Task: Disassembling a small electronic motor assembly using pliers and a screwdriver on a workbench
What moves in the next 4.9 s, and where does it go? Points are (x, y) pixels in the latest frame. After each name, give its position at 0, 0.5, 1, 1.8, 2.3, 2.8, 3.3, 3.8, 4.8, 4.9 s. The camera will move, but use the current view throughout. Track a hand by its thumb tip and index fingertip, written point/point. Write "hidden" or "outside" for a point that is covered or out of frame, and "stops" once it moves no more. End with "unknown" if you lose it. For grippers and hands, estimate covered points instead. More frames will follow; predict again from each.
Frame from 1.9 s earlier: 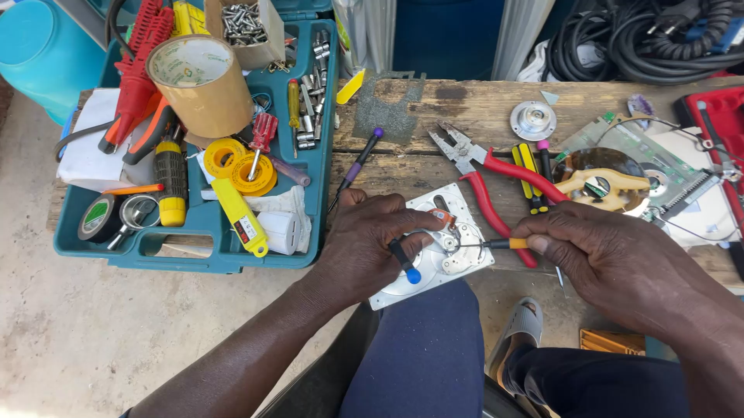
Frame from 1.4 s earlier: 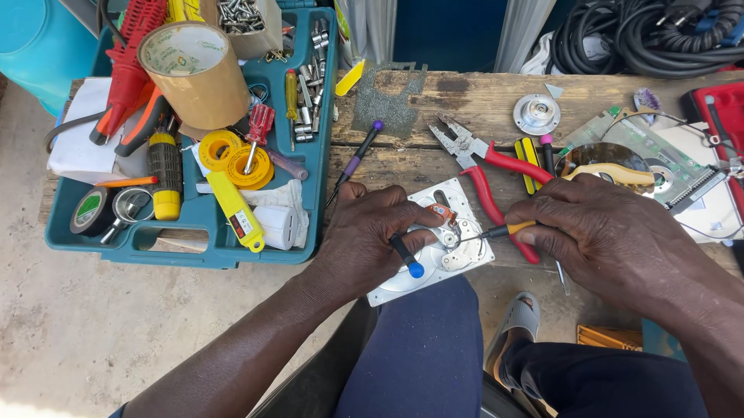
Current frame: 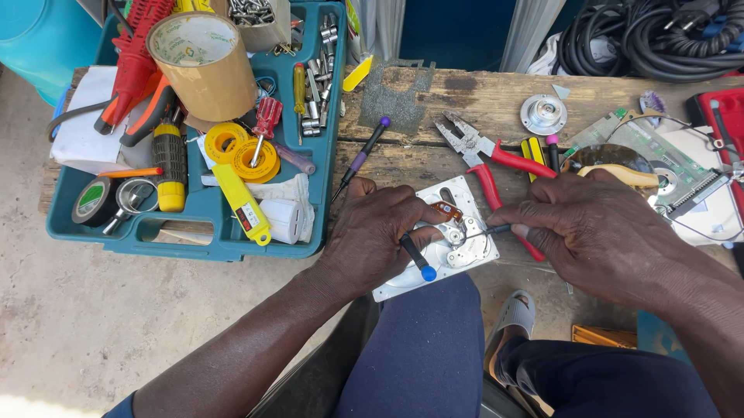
black and orange screwdriver with yellow cap: (503, 228) (506, 230) (505, 226) (487, 234) (489, 236) (527, 257) (491, 235) (488, 233) (538, 258) (541, 258)
right hand: (533, 229)/(489, 221) (547, 231)/(493, 223) (522, 233)/(495, 217) (503, 224)/(501, 222) (506, 228)/(505, 235) (510, 256)/(505, 244) (507, 232)/(499, 228) (504, 224)/(498, 232) (516, 269)/(535, 253) (524, 267)/(538, 247)

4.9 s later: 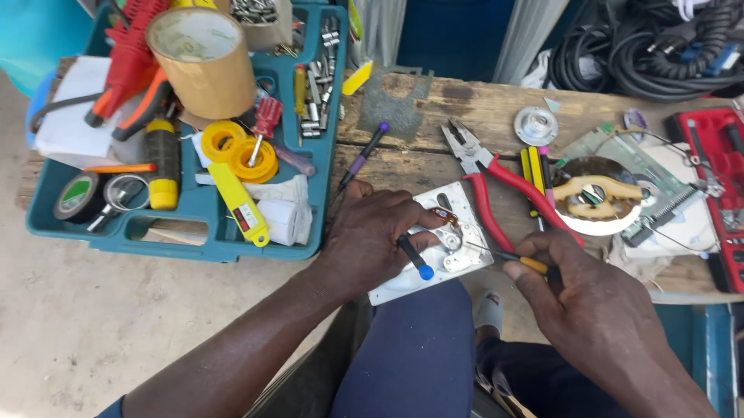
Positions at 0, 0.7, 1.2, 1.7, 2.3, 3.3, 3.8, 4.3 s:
black and orange screwdriver with yellow cap: (531, 264) (515, 284) (520, 274) (507, 291) (510, 289) (477, 274) (471, 272) (461, 266)
black screwdriver with blue cap: (413, 254) (403, 261) (402, 265) (403, 267) (404, 268) (402, 268) (402, 269) (375, 259)
left hand: (436, 240)/(434, 226) (443, 250)/(427, 239) (442, 252)/(424, 246) (440, 251)/(448, 235) (442, 252)/(450, 231) (439, 250)/(442, 238) (439, 251)/(443, 238) (423, 243)/(434, 225)
right hand: (516, 272)/(529, 253) (496, 281)/(493, 264) (502, 274)/(496, 260) (488, 287)/(488, 268) (489, 281)/(493, 269) (484, 285)/(475, 279) (478, 283)/(470, 290) (456, 269)/(455, 272)

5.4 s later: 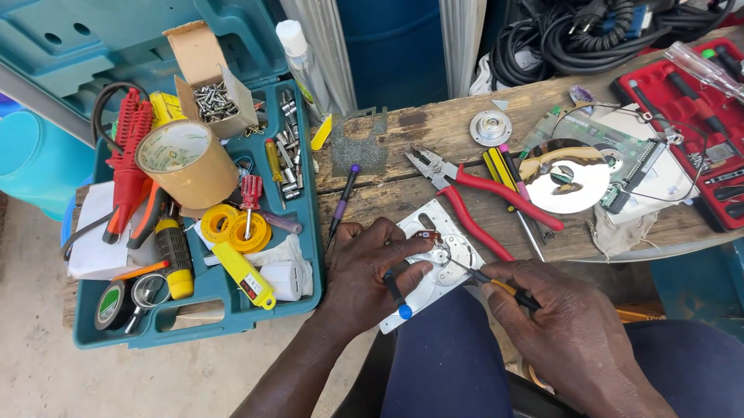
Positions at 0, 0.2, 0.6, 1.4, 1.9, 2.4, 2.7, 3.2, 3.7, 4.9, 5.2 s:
black and orange screwdriver with yellow cap: (503, 287) (505, 287) (504, 286) (504, 285) (503, 277) (502, 277) (505, 275) (504, 273) (518, 256) (525, 256) (527, 251)
black screwdriver with blue cap: (395, 291) (399, 289) (399, 290) (400, 287) (416, 291) (416, 294) (413, 292) (409, 294) (409, 298) (416, 299) (422, 297)
right hand: (496, 294)/(485, 273) (495, 291)/(486, 274) (495, 291)/(485, 274) (494, 289)/(484, 270) (489, 277)/(486, 259) (488, 274)/(485, 264) (488, 271)/(482, 266) (500, 279)/(491, 262) (518, 284)/(506, 240) (505, 255)/(489, 250) (505, 251)/(492, 247)

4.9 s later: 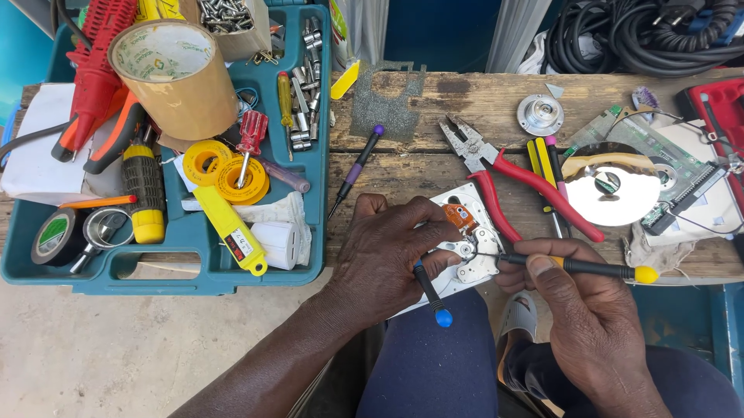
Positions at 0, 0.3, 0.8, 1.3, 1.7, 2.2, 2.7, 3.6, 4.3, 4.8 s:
black and orange screwdriver with yellow cap: (560, 264) (565, 259) (552, 265) (550, 255) (557, 262) (539, 270) (533, 274) (555, 253) (556, 254) (565, 257)
left hand: (456, 257)/(459, 241) (456, 262)/(461, 234) (458, 262)/(458, 243) (453, 258)/(462, 237) (457, 266)/(446, 247) (452, 264)/(450, 245) (448, 263)/(448, 246) (457, 264)/(472, 226) (463, 265)/(461, 241) (452, 261)/(462, 237)
right hand: (538, 259)/(516, 249) (539, 254)/(522, 246) (514, 261)/(510, 253) (515, 253)/(504, 244) (517, 253)/(511, 250) (502, 266)/(494, 250) (500, 266)/(494, 255) (518, 248)/(531, 240) (518, 250)/(527, 245) (529, 253)/(539, 246)

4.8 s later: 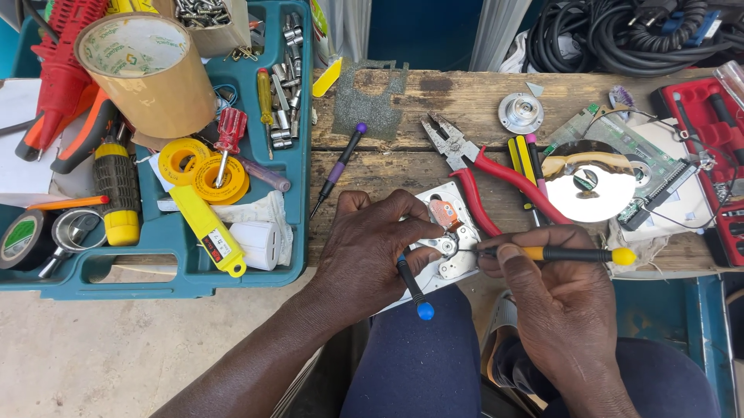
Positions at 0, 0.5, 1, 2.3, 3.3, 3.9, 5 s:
black and orange screwdriver with yellow cap: (544, 253) (533, 262) (520, 265) (535, 250) (536, 250) (545, 246) (625, 141)
black screwdriver with blue cap: (412, 283) (410, 281) (412, 280) (422, 273) (400, 289) (404, 269) hidden
left hand: (435, 259)/(444, 234) (418, 242)/(443, 228) (420, 242)/(444, 223) (406, 233)/(432, 207) (412, 258)/(417, 249) (416, 244)/(434, 223) (463, 271)/(424, 192)
right hand: (509, 250)/(519, 242) (496, 256)/(507, 256) (484, 263)/(486, 256) (500, 245)/(500, 242) (498, 243)/(495, 245) (517, 238)/(516, 230) (609, 165)/(589, 167)

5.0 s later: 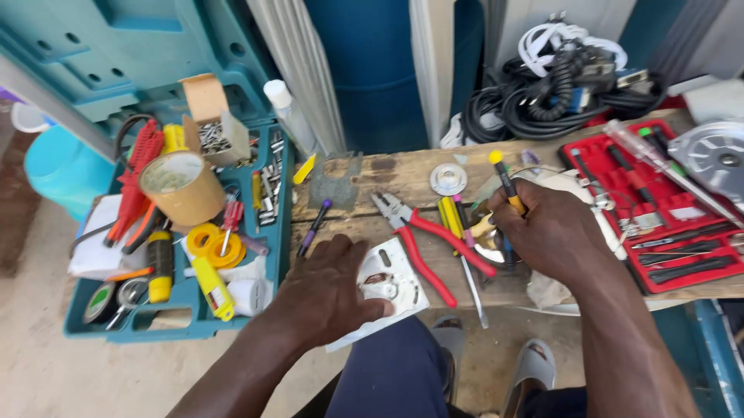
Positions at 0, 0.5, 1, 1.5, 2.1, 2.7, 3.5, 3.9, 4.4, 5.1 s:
open silver hard drive chassis: (379, 291) (377, 296) (378, 234) (374, 237) (374, 240) stops
black and orange screwdriver with yellow cap: (511, 195) (504, 195) (494, 221) (441, 249) (458, 249) (428, 265) (469, 241) (443, 244) (448, 244) (447, 238)
left hand: (387, 307)/(365, 247) (391, 314)/(373, 256) (353, 253)/(374, 216) (341, 264)/(370, 205) (361, 261)/(372, 212) (362, 265)/(372, 216) (363, 269)/(371, 218) (350, 268)/(374, 223) (350, 274)/(372, 227) (359, 276)/(370, 223)
right hand: (501, 215)/(493, 217) (482, 195)/(482, 187) (484, 216)/(446, 220) (421, 247)/(411, 244) (440, 244)/(430, 234) (398, 269)/(394, 255) (472, 221)/(443, 242) (442, 231)/(419, 244) (447, 230)/(428, 238) (440, 230)/(437, 232)

